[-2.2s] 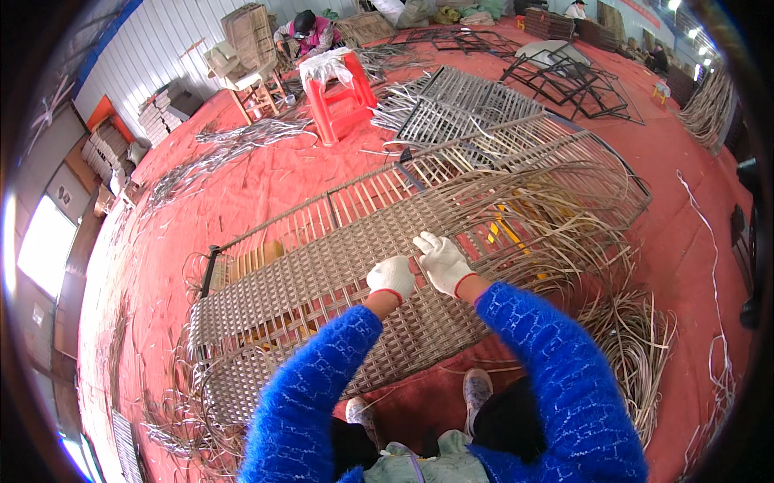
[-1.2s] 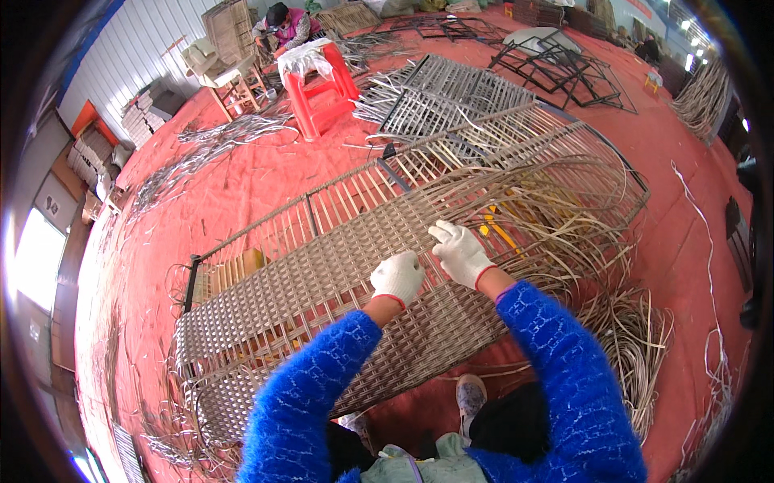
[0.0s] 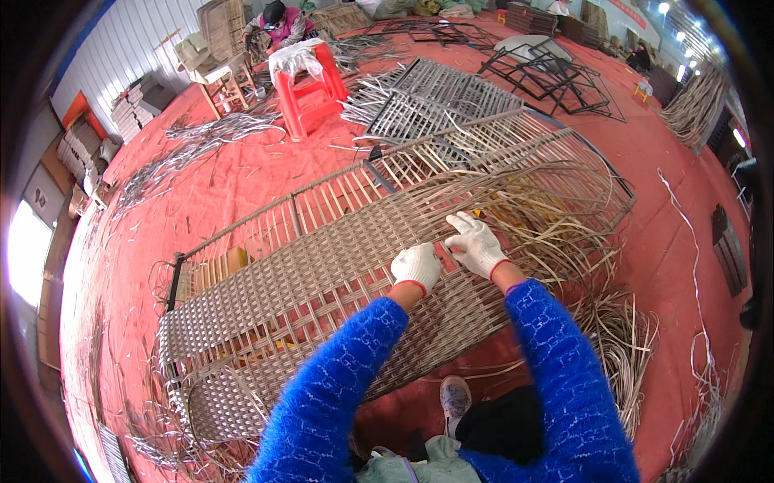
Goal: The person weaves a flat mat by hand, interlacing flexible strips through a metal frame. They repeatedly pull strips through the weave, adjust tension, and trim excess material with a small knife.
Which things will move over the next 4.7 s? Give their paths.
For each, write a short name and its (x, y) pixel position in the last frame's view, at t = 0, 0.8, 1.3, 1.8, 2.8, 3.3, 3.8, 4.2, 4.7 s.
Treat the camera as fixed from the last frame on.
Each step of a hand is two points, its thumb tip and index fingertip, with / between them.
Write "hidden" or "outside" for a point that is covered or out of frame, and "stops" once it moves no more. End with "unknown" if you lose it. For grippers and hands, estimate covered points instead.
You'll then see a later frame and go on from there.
tan flat weaving strips: (443, 243) (373, 290) (294, 328) (293, 325) (313, 319) (343, 304) (322, 315) (294, 328) (307, 320)
left hand: (435, 256)/(429, 258) (219, 289)/(220, 280) (173, 384)/(174, 382) (178, 378)/(178, 374) (181, 375)/(180, 380) (179, 374)/(178, 382) (180, 375)/(179, 383) (177, 371)/(173, 373) (225, 355)/(236, 358)
right hand: (455, 253)/(449, 247) (616, 150)/(621, 144) (495, 238)/(491, 232) (498, 239)/(494, 234) (563, 177)/(565, 179) (514, 220)/(511, 215) (478, 251)/(480, 246) stops

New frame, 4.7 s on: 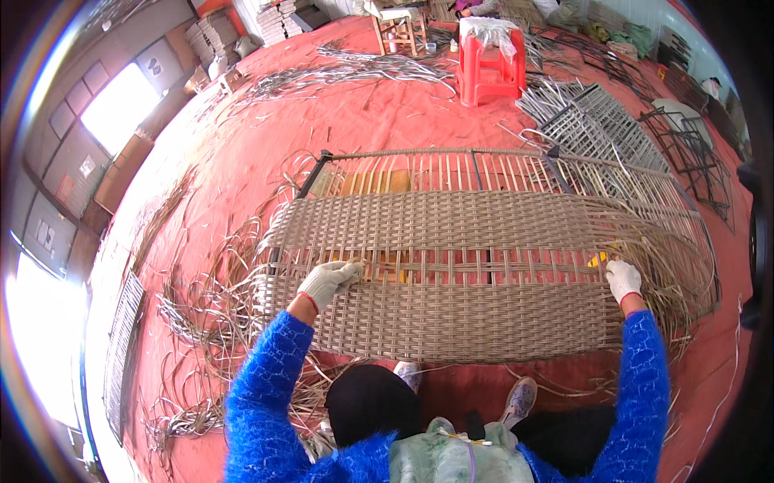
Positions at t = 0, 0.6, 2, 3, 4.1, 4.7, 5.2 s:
tan flat weaving strips: (453, 267) (463, 265) (458, 266) (461, 267) (453, 266) (453, 267) (430, 267)
left hand: (353, 264)/(360, 271) (364, 269)/(362, 269) (360, 270)/(351, 273) (359, 251)/(353, 257) (354, 260)/(351, 259) (308, 248)/(304, 251) (261, 264)/(253, 278)

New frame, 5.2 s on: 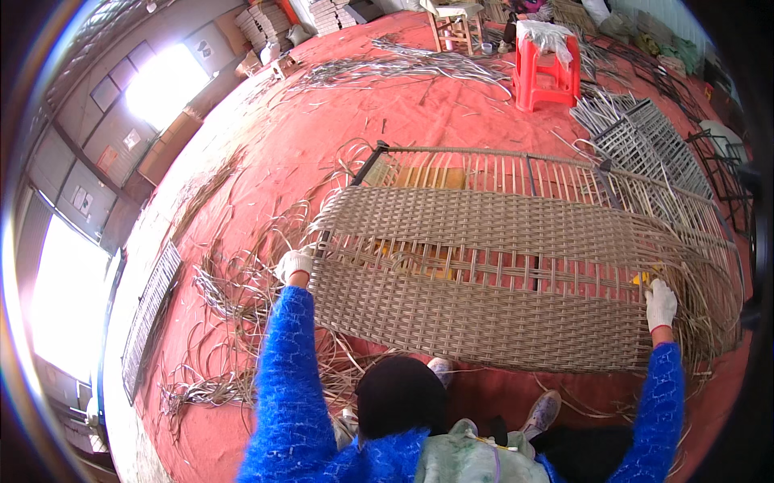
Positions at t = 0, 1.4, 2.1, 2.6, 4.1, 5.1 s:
tan flat weaving strips: (478, 267) (512, 276) (493, 272) (484, 270) (465, 267) (459, 263)
left hand: (307, 246)/(297, 259) (307, 244)/(308, 239) (319, 244)/(315, 248) (322, 242)/(319, 247) (432, 274)/(432, 265) (360, 264)/(360, 256)
right hand: (650, 294)/(655, 289) (652, 290)/(656, 291) (687, 300)/(692, 301) (692, 308)/(695, 309) (476, 277)/(486, 270) (505, 282)/(508, 277)

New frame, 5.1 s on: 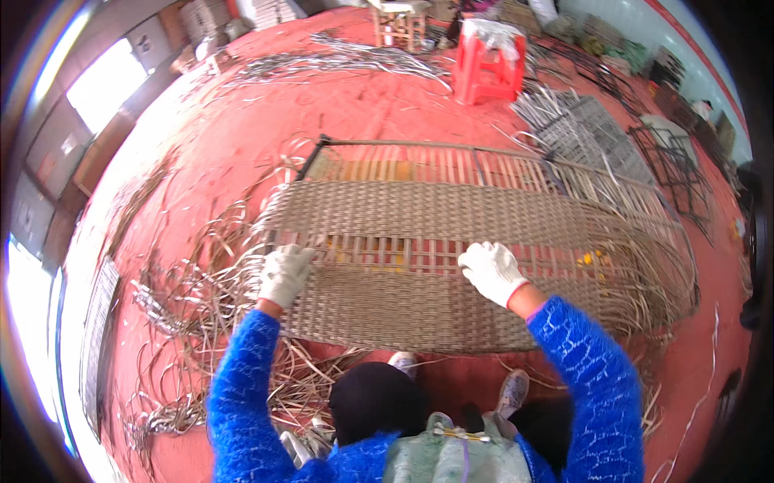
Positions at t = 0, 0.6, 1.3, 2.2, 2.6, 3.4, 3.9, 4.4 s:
tan flat weaving strips: (417, 256) (466, 263) (501, 265) (507, 262) (502, 264) (431, 262) (402, 257) (386, 259)
left hand: (313, 264)/(312, 256) (442, 280)/(446, 266) (481, 288)/(483, 271) (481, 280)/(483, 266) (477, 285)/(479, 271) (394, 272)/(395, 260) (358, 268)/(360, 255) (338, 270)/(339, 260)
right hand: (464, 270)/(467, 266) (495, 274)/(498, 268) (533, 283)/(539, 274) (563, 277)/(566, 271) (528, 283)/(529, 274) (436, 282)/(434, 275) (412, 271)/(412, 268) (386, 276)/(383, 268)

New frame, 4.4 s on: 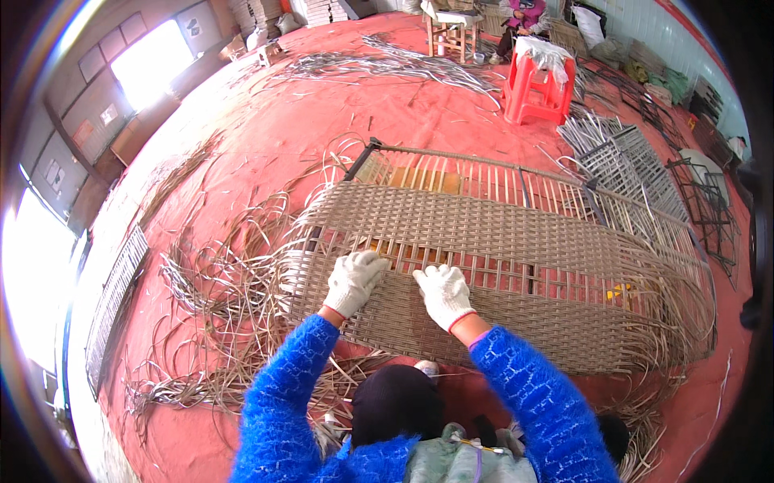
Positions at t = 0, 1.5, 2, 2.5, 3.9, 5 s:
tan flat weaving strips: (426, 268) (472, 268) (449, 265) (485, 269) (471, 269) (542, 266)
left hand: (378, 273)/(379, 264) (397, 266)/(398, 257) (347, 242)/(346, 241) (414, 270)/(417, 265) (439, 270)/(439, 263) (528, 286)/(528, 274)
right hand: (424, 285)/(422, 277) (529, 285)/(533, 285) (518, 282)/(520, 280) (559, 290)/(561, 293) (496, 271)/(501, 270) (556, 275)/(557, 272)

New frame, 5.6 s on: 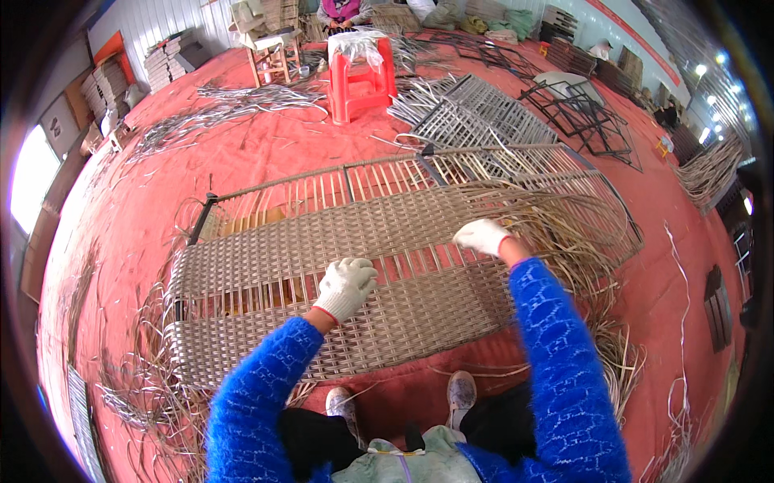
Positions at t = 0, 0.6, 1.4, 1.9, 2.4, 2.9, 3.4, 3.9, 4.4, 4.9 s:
tan flat weaving strips: (387, 254) (371, 258) (321, 268) (305, 273) (307, 274) (310, 273) (318, 273) (348, 268) (346, 270) (342, 263)
left hand: (372, 281)/(372, 276) (335, 273)/(334, 273) (269, 293)/(266, 294) (225, 296)/(223, 298) (208, 298)/(209, 300) (174, 299)/(176, 301) (173, 297)/(177, 301) (165, 291)/(171, 295) (168, 293)/(170, 303) (256, 280)/(256, 276)
right hand: (461, 238)/(459, 241) (468, 238)/(473, 238) (397, 265)/(406, 265) (413, 254)/(414, 254) (462, 229)/(464, 228) (504, 225)/(508, 226) (499, 225)/(504, 237) (489, 230)/(498, 241) (491, 224)/(500, 233) (430, 252)/(433, 254)

